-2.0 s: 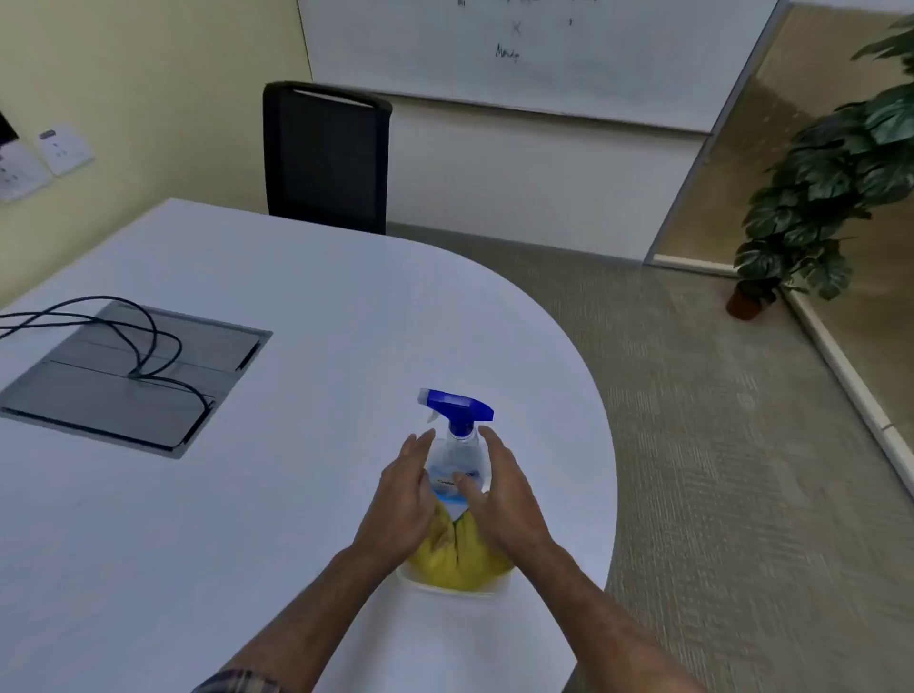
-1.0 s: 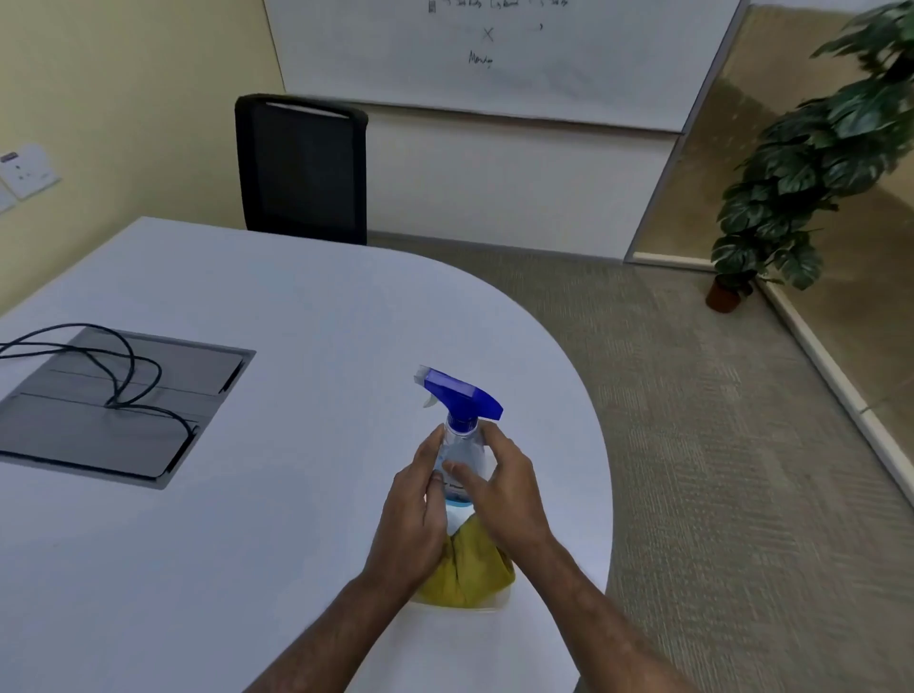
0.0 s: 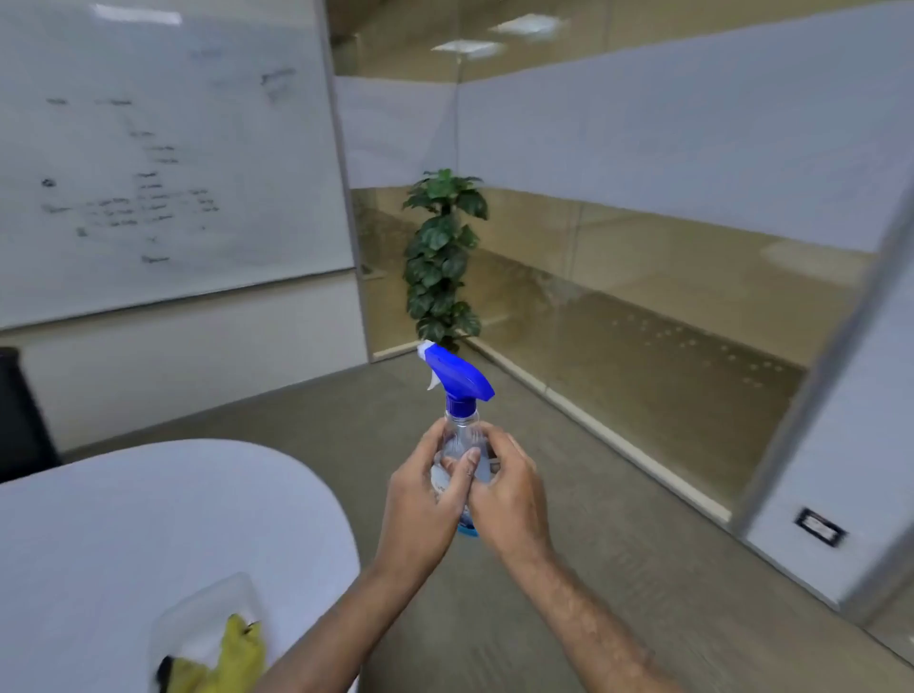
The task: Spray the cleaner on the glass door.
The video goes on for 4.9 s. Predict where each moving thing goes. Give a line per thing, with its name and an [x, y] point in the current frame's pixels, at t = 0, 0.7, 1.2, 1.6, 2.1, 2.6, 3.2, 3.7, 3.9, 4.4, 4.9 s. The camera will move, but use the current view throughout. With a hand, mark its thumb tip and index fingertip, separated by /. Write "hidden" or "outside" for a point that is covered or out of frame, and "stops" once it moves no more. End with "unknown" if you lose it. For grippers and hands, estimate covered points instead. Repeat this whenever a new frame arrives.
spray bottle of glass cleaner with blue trigger: [460, 443] outside outside outside outside outside outside outside outside outside outside
left hand: [475, 456]/[466, 421] outside outside outside outside outside outside outside outside outside outside
right hand: [449, 459]/[466, 428] outside outside outside outside outside outside outside outside outside outside

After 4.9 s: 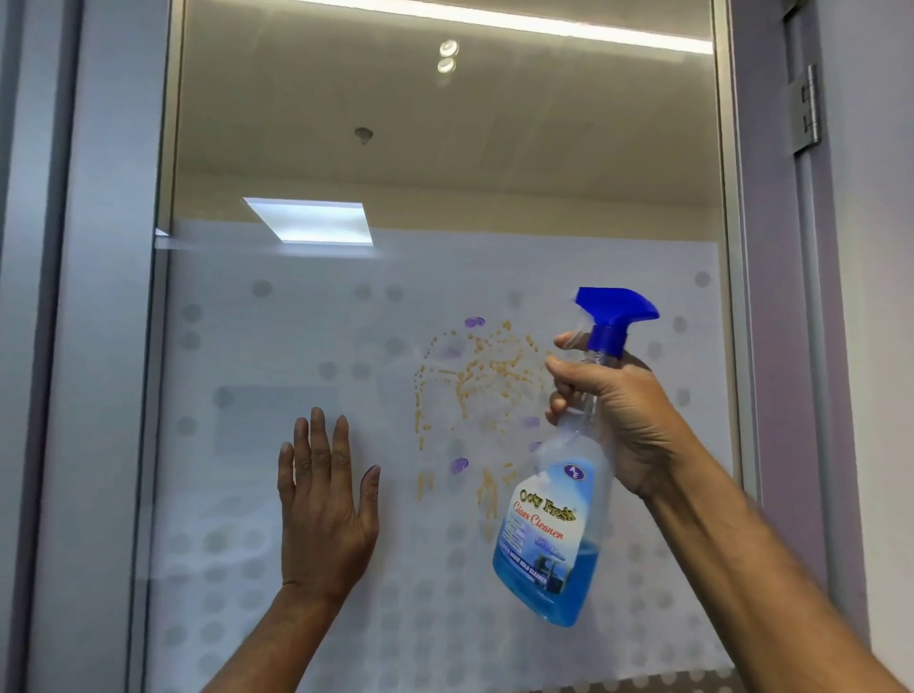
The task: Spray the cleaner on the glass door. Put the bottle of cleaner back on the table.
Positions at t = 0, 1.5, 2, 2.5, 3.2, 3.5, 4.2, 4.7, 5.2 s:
spray bottle of glass cleaner with blue trigger: [573, 457] [549, 627] [492, 653] outside hidden hidden hidden hidden hidden
left hand: [366, 467]/[331, 421] [362, 468]/[329, 421] [367, 477]/[336, 423] outside unknown
right hand: [545, 363]/[553, 340] [515, 523]/[530, 490] [465, 534]/[493, 486] outside/[444, 640] unknown

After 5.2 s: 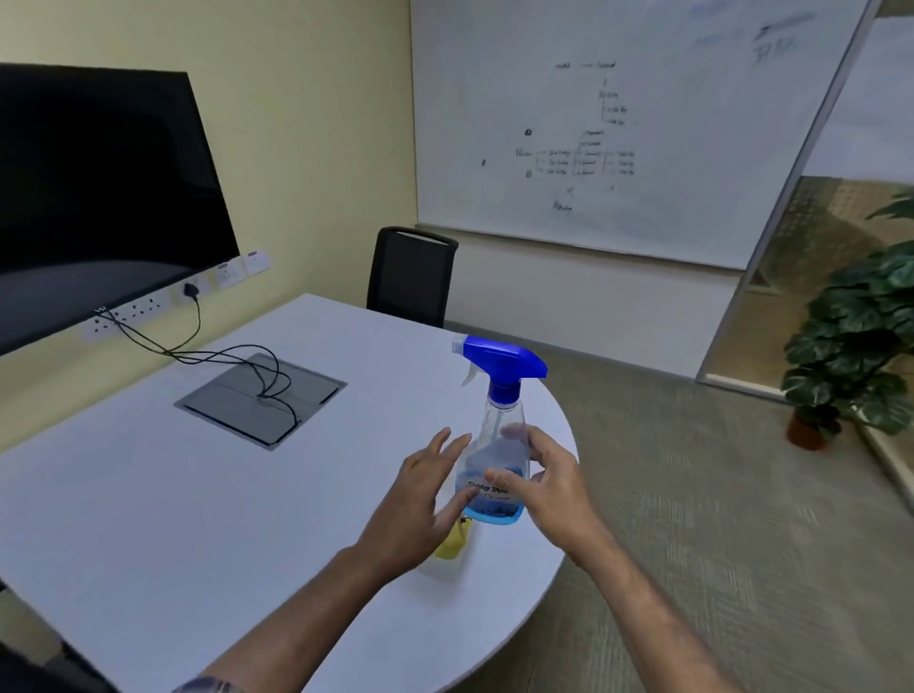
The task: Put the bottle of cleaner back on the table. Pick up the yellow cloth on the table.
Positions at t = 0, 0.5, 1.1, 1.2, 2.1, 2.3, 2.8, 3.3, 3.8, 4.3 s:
spray bottle of glass cleaner with blue trigger: [500, 437] [467, 389] [461, 415] [461, 422] [463, 434] stops
yellow cloth with black trim: [453, 540] [453, 540] [453, 540] [453, 540] [453, 540] [453, 540] [453, 540] [430, 538] [431, 542] [430, 526]
left hand: [478, 488]/[469, 430] [426, 411]/[428, 382] [416, 442]/[417, 427] [416, 447]/[419, 432] [425, 464]/[427, 458] [426, 471]/[426, 464] [418, 498]/[421, 481] [418, 499]/[420, 484] stops
right hand: [489, 466]/[502, 426] [454, 407]/[470, 383] [453, 427]/[464, 409] [454, 433]/[465, 416] [458, 446]/[472, 427] [470, 440]/[492, 427] [432, 519]/[446, 489] [433, 533]/[445, 505] [437, 538]/[444, 519] [432, 512]/[435, 504]

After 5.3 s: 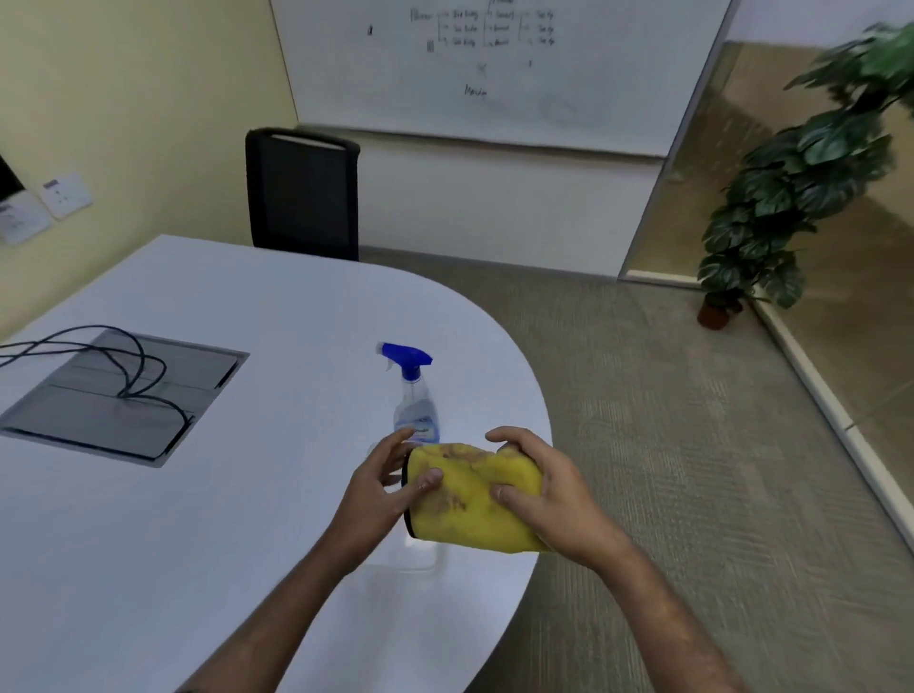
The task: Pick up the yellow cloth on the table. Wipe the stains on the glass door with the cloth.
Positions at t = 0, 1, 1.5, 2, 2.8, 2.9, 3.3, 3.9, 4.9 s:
yellow cloth with black trim: [471, 499] outside hidden hidden hidden hidden hidden hidden hidden
left hand: [437, 472]/[419, 429] outside unknown
right hand: [498, 489]/[487, 441] outside unknown

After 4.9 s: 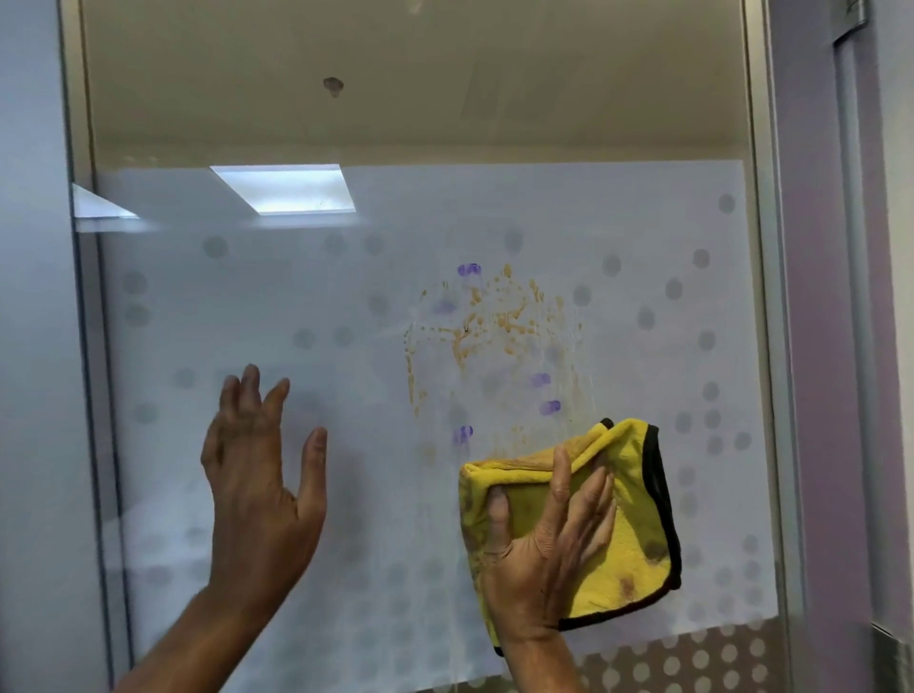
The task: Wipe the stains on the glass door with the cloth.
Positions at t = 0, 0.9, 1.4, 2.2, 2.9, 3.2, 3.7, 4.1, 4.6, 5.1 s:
yellow cloth with black trim: [574, 529] [579, 511] [461, 476] [584, 393] [616, 457] [582, 313] [463, 454] [622, 369] [395, 315] [612, 442]
left hand: [316, 438]/[284, 387] [327, 433]/[285, 376] [312, 431]/[282, 377] [316, 429]/[281, 377] [309, 429]/[265, 377] [311, 427]/[268, 376] [304, 429]/[263, 379] [308, 429]/[268, 377] [286, 431]/[246, 383] [297, 429]/[254, 381]
right hand: [502, 481]/[560, 447] [502, 481]/[557, 439] [355, 478]/[401, 422] [507, 350]/[555, 322] [537, 431]/[576, 395] [491, 273]/[530, 246] [383, 482]/[391, 413] [551, 331]/[587, 312] [300, 353]/[312, 296] [543, 437]/[573, 393]

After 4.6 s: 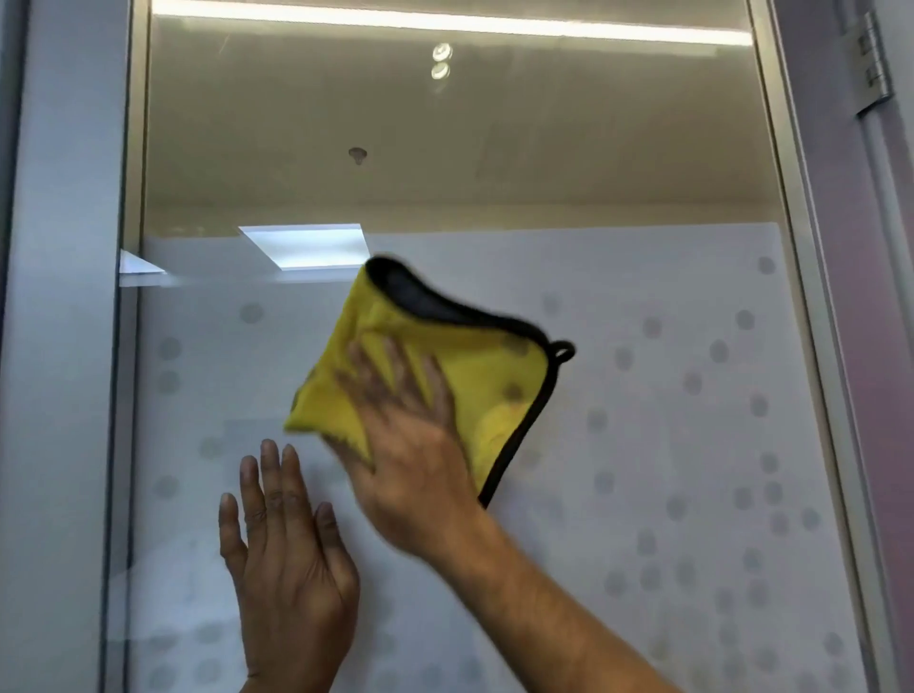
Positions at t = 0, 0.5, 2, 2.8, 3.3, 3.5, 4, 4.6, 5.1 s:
yellow cloth with black trim: [433, 383] [674, 525] [720, 578] [439, 541] [725, 565] [735, 419] [470, 274] [491, 613] outside
left hand: [314, 509]/[275, 455] [326, 506]/[283, 453] [320, 506]/[278, 456] [291, 516]/[261, 467] [298, 510]/[273, 462] [303, 508]/[274, 462] [314, 511]/[283, 459] [398, 609]/[410, 601] outside
right hand: [335, 424]/[348, 363] [594, 517]/[623, 467] [609, 563]/[664, 536] [346, 578]/[369, 525] [672, 555]/[686, 539] [676, 371]/[707, 362] [377, 300]/[397, 256] outside/[399, 636] outside

